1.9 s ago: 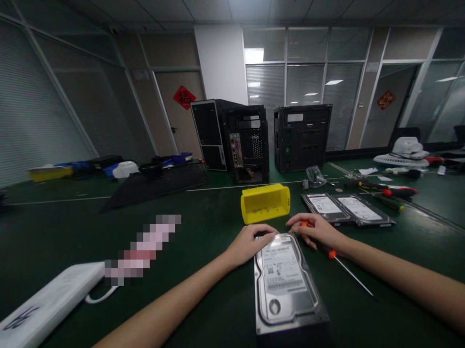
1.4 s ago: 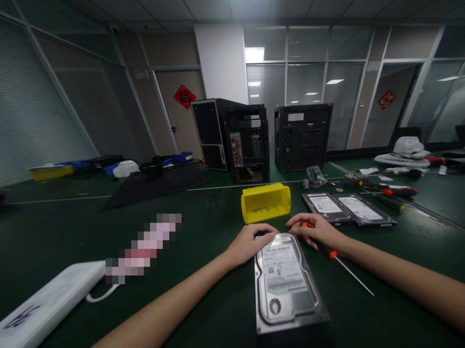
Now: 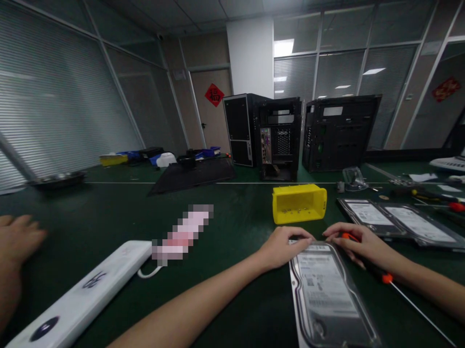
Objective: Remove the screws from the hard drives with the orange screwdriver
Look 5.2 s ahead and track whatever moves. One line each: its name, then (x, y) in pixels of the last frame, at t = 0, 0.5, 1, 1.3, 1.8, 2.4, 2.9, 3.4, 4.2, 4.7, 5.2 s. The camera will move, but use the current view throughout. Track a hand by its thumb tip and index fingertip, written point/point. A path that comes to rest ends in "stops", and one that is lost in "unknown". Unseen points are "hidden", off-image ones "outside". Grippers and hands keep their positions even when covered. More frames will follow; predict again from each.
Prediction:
right hand: (333, 241)/(324, 236) (333, 238)/(324, 236) (333, 236)/(325, 233) (334, 236)/(325, 232) (336, 232)/(326, 228) (336, 234)/(325, 227) (339, 228)/(329, 223) (334, 233)/(326, 229) (337, 221)/(328, 221) unknown

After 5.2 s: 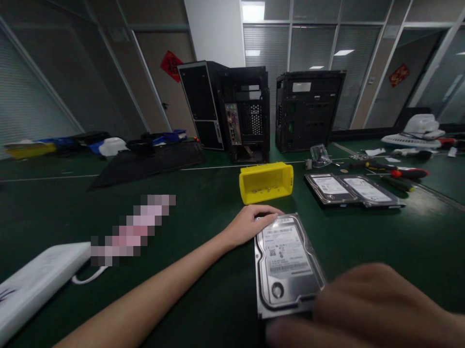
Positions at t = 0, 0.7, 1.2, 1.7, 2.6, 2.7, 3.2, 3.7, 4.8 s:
orange and black screwdriver: hidden (380, 277) (379, 278) (383, 280) (398, 298) (400, 301) (411, 315) (378, 264) (334, 286)
silver hard drive: (288, 261) (291, 264) (291, 265) (290, 264) (290, 262) (288, 256) (280, 238) (277, 234) (277, 233)
left hand: (279, 215)/(286, 216) (279, 217)/(286, 218) (279, 218)/(287, 218) (278, 217)/(286, 217) (279, 215)/(286, 215) (278, 212)/(284, 213) (283, 199)/(288, 199) (284, 198)/(290, 198) (274, 191)/(280, 198)

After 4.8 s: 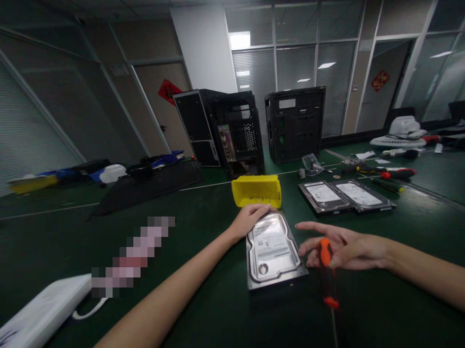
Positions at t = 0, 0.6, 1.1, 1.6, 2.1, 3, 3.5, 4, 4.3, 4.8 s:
orange and black screwdriver: (331, 298) (378, 290) (374, 288) (363, 248) (352, 245) stops
left hand: (268, 205)/(276, 211) (242, 201)/(233, 193) (242, 200)/(235, 194) (269, 209)/(275, 201) (282, 207)/(286, 212) (233, 216)/(229, 202) (213, 218)/(204, 203) unknown
right hand: (338, 268)/(298, 229) (340, 247)/(311, 244) (336, 245)/(316, 246) (321, 224)/(310, 238) (318, 223)/(319, 239) (323, 234)/(306, 229) (323, 234)/(306, 229) (322, 239)/(307, 230) (319, 237)/(304, 233) (320, 230)/(303, 237)

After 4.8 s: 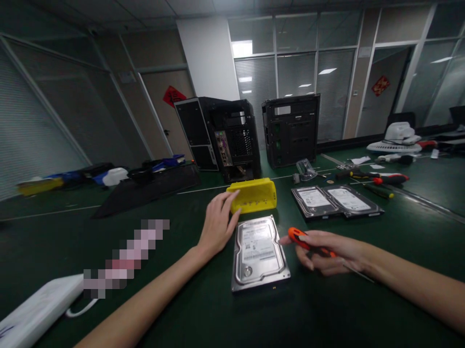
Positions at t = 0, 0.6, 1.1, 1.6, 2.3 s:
orange and black screwdriver: (331, 253) (294, 181) (277, 189) (271, 188) (270, 189)
left hand: (242, 213)/(241, 196) (272, 222)/(276, 216) (272, 223)/(277, 216) unknown
right hand: (303, 236)/(287, 243) (286, 166)/(282, 167) (273, 175)/(276, 171) (269, 175)/(268, 169) (268, 178)/(266, 172)

